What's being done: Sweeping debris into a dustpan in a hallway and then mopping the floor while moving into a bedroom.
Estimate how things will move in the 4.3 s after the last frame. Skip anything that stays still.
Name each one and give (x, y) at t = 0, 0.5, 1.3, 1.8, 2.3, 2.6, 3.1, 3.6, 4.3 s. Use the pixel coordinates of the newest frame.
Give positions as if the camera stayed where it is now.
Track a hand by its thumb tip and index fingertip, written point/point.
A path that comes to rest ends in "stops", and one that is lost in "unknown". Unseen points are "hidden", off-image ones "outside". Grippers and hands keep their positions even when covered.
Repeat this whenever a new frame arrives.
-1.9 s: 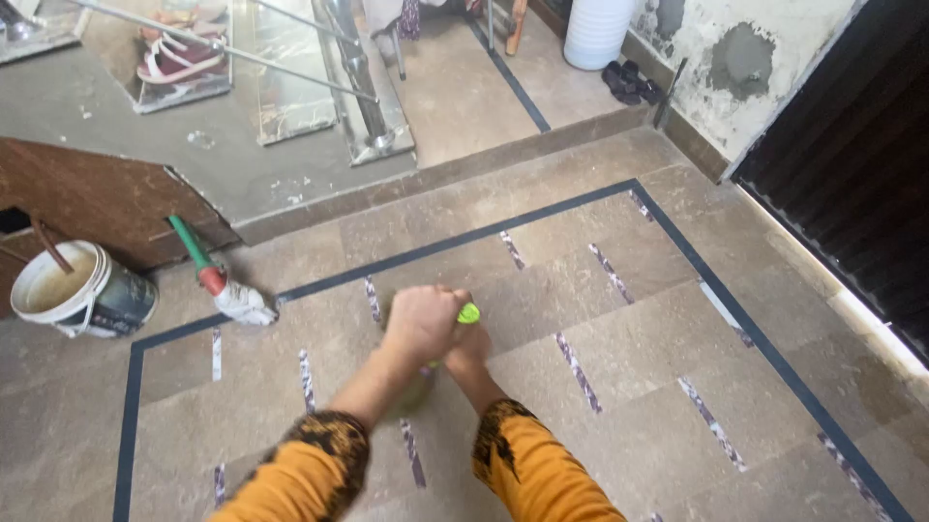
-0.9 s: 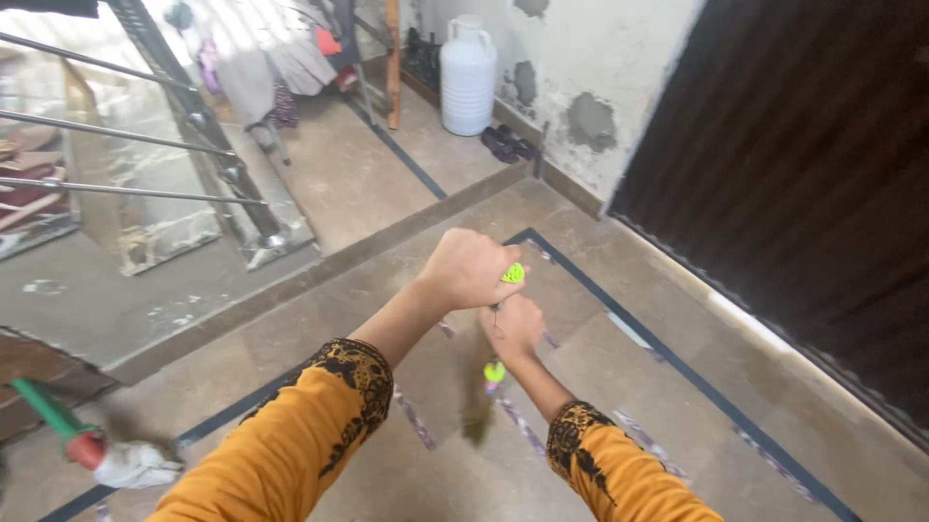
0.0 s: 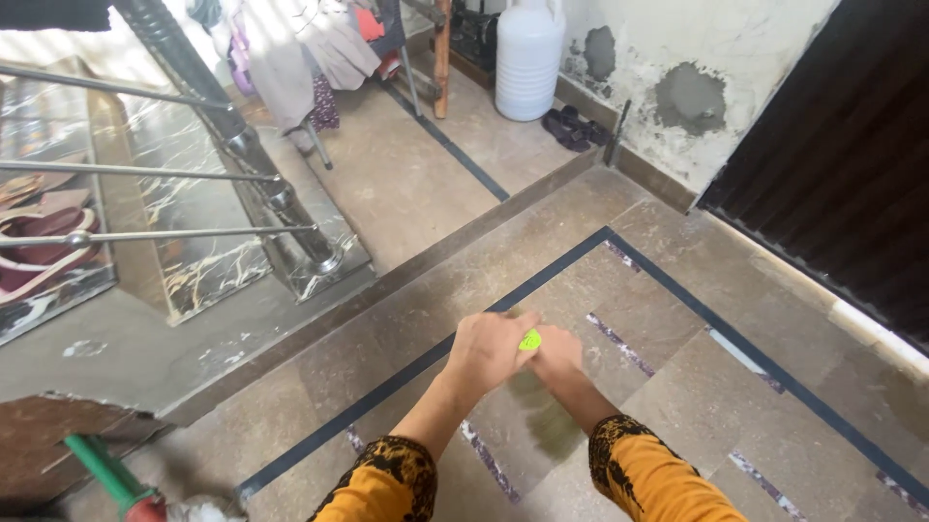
grass broom with striped handle: (540, 386) (508, 292) (711, 199) (616, 135) (582, 148) (668, 87) (489, 16) (430, 52) (405, 20)
left hand: (534, 347)/(524, 332) (514, 227)/(493, 209) (669, 176)/(662, 159) (624, 35)/(619, 19) (598, 98)/(602, 85) (624, 52)/(625, 40) outside outside outside
right hand: (518, 344)/(531, 348) (473, 273)/(478, 264) (647, 204)/(654, 204) (591, 119)/(597, 118) (575, 145)/(583, 154) (622, 102)/(627, 99) (491, 9)/(504, 9) (426, 59)/(433, 59) (415, 16)/(424, 10)

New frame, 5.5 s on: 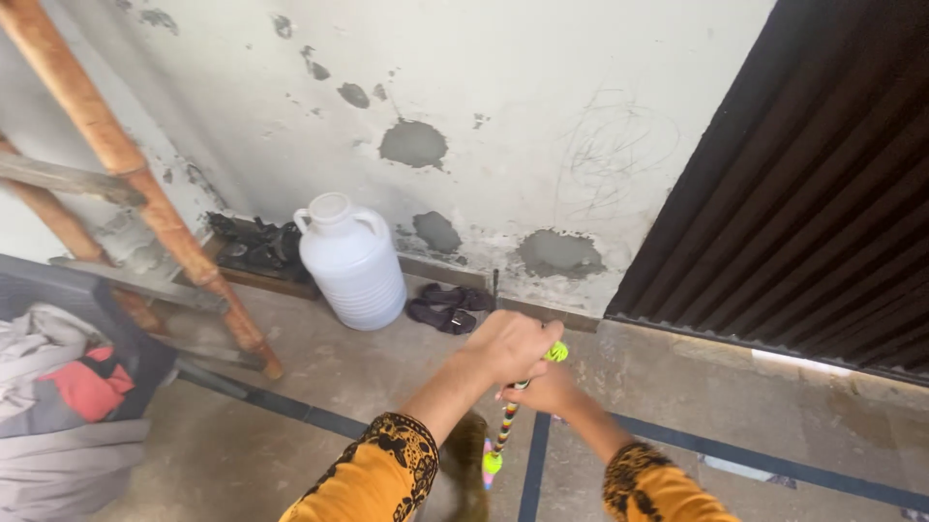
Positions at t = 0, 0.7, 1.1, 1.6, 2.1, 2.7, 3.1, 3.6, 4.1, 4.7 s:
grass broom with striped handle: (508, 418) (679, 330) (570, 321) (780, 336) (775, 310) outside outside outside outside outside
left hand: (542, 367)/(543, 336) (652, 289)/(658, 263) (636, 300)/(638, 281) (720, 325)/(733, 313) (878, 290)/(885, 275) outside outside outside outside outside
right hand: (502, 402)/(505, 391) (622, 306)/(626, 296) (566, 314)/(570, 300) (715, 338)/(705, 333) (760, 308)/(760, 306) outside outside outside outside outside

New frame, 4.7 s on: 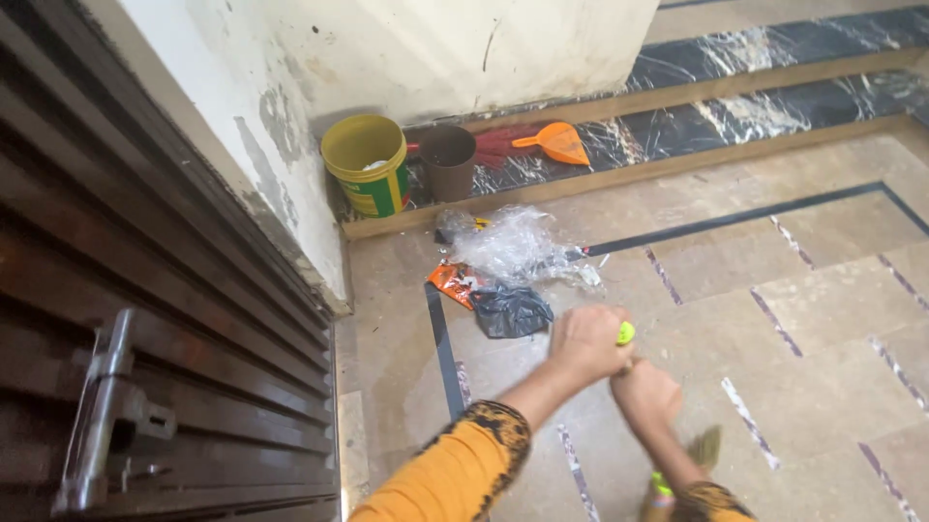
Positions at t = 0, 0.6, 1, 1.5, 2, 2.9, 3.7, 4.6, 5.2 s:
grass broom with striped handle: (656, 476) (498, 273) (624, 202) (669, 208) (509, 186) (510, 166) (486, 153) (450, 147) (530, 163)
left hand: (629, 345)/(622, 333) (541, 244)/(543, 227) (691, 131)/(675, 106) (645, 171)/(634, 158) (530, 137)/(529, 123) (468, 130)/(456, 115) (464, 69)/(449, 51) (458, 128)/(441, 120) (494, 62)/(471, 45)
right hand: (619, 363)/(624, 370) (514, 248)/(507, 235) (626, 158)/(638, 158) (617, 208)/(621, 205) (493, 179)/(495, 175) (466, 164)/(471, 165) (468, 133)/(479, 134) (436, 172)/(443, 177) (452, 145)/(440, 125)

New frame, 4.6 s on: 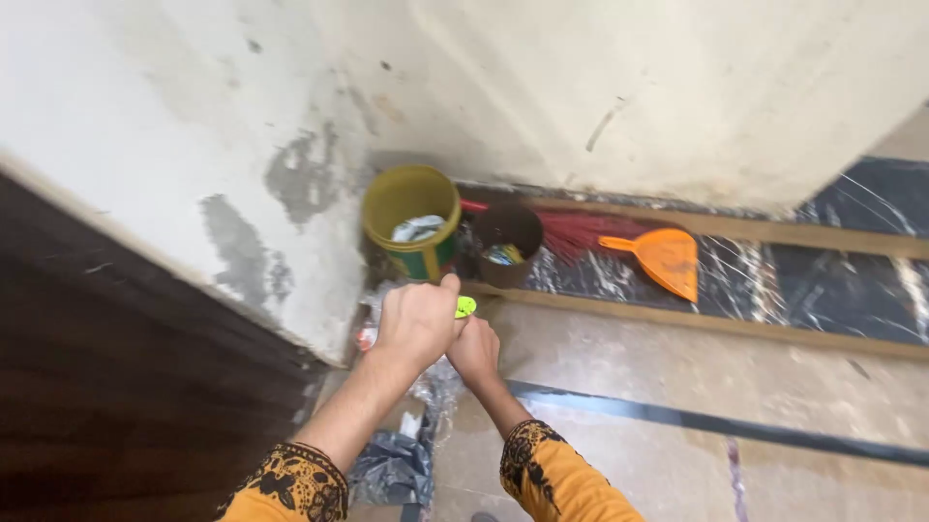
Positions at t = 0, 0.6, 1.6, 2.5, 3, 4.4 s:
grass broom with striped handle: (462, 316) outside (429, 363) (470, 453) (456, 435) (484, 427)
left hand: (463, 320)/(442, 300) (423, 449)/(373, 417) (378, 324)/(340, 326) (473, 377)/(446, 374) (455, 369)/(440, 362) (488, 359)/(449, 336)
right hand: (442, 325)/(453, 329) (379, 437)/(376, 390) (376, 364)/(376, 353) (458, 375)/(448, 375) (442, 378)/(436, 365) (468, 352)/(448, 334)

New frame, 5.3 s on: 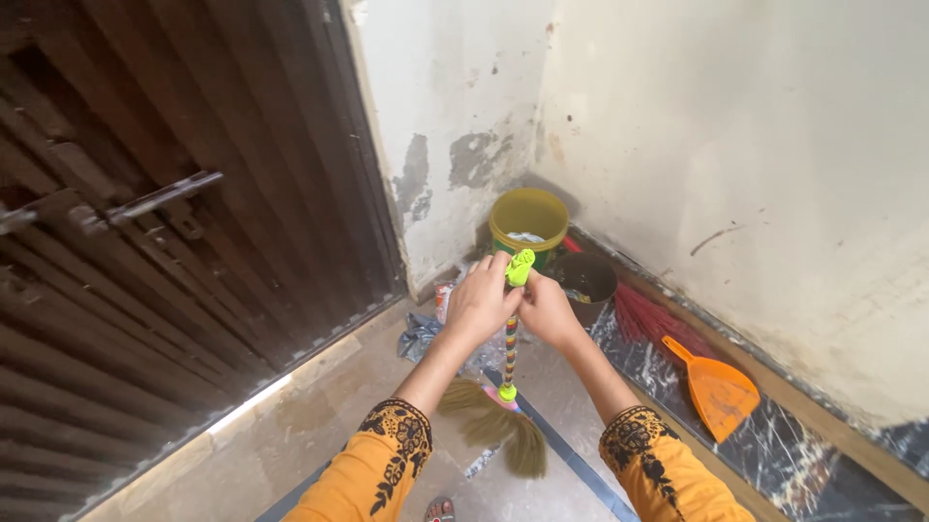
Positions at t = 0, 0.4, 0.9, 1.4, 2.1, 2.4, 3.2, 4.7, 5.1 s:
grass broom with striped handle: (511, 345) (464, 336) (433, 305) (445, 224) (453, 233) (452, 219) (504, 259) (808, 405) (793, 398)
left hand: (520, 293)/(506, 265) (473, 285)/(458, 258) (432, 279)/(429, 259) (442, 195)/(437, 182) (444, 213)/(444, 197) (462, 179)/(458, 166) (549, 194)/(546, 174) (750, 338)/(758, 331) (735, 343)/(734, 337)
right hand: (517, 294)/(510, 276) (469, 288)/(464, 272) (436, 291)/(438, 289) (440, 215)/(445, 210) (453, 230)/(458, 231) (468, 199)/(477, 202) (523, 251)/(529, 238) (852, 377)/(853, 374) (818, 386)/(816, 383)

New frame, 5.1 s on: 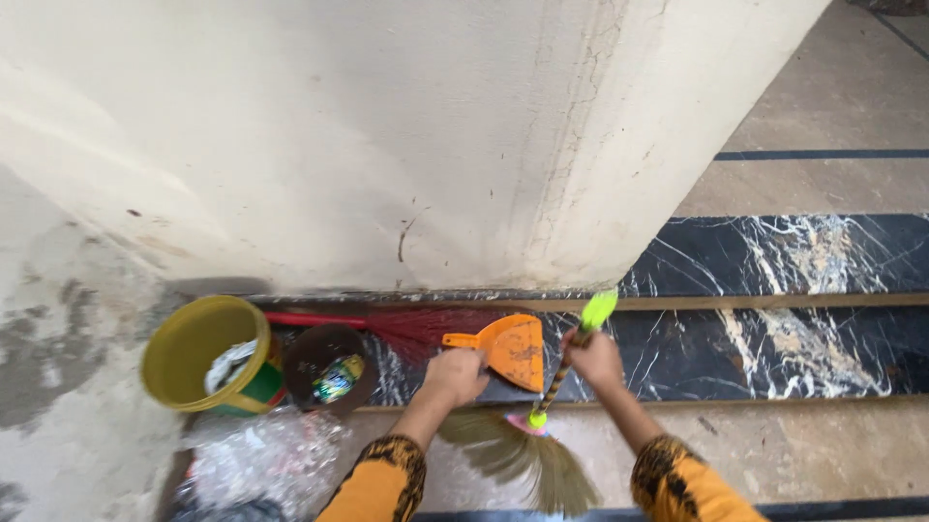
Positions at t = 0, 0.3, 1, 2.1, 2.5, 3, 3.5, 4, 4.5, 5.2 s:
grass broom with striped handle: (560, 374) (573, 369) (577, 346) (452, 376) (277, 457) (268, 472) (311, 416) (324, 387) (297, 429) (280, 444)
orange dustpan: (511, 349) (511, 349) (517, 355) (374, 467) outside outside outside outside outside outside
left hand: (484, 379)/(480, 366) (480, 387)/(479, 376) (470, 345)/(471, 330) (344, 487)/(338, 471) outside outside outside outside outside outside
right hand: (568, 348)/(565, 344) (554, 366)/(558, 366) (573, 328)/(574, 339) (441, 422)/(446, 413) (246, 495)/(246, 490) (251, 480)/(247, 480) (291, 414)/(301, 411) (306, 371)/(316, 381) (286, 411)/(293, 421) (261, 431)/(274, 441)

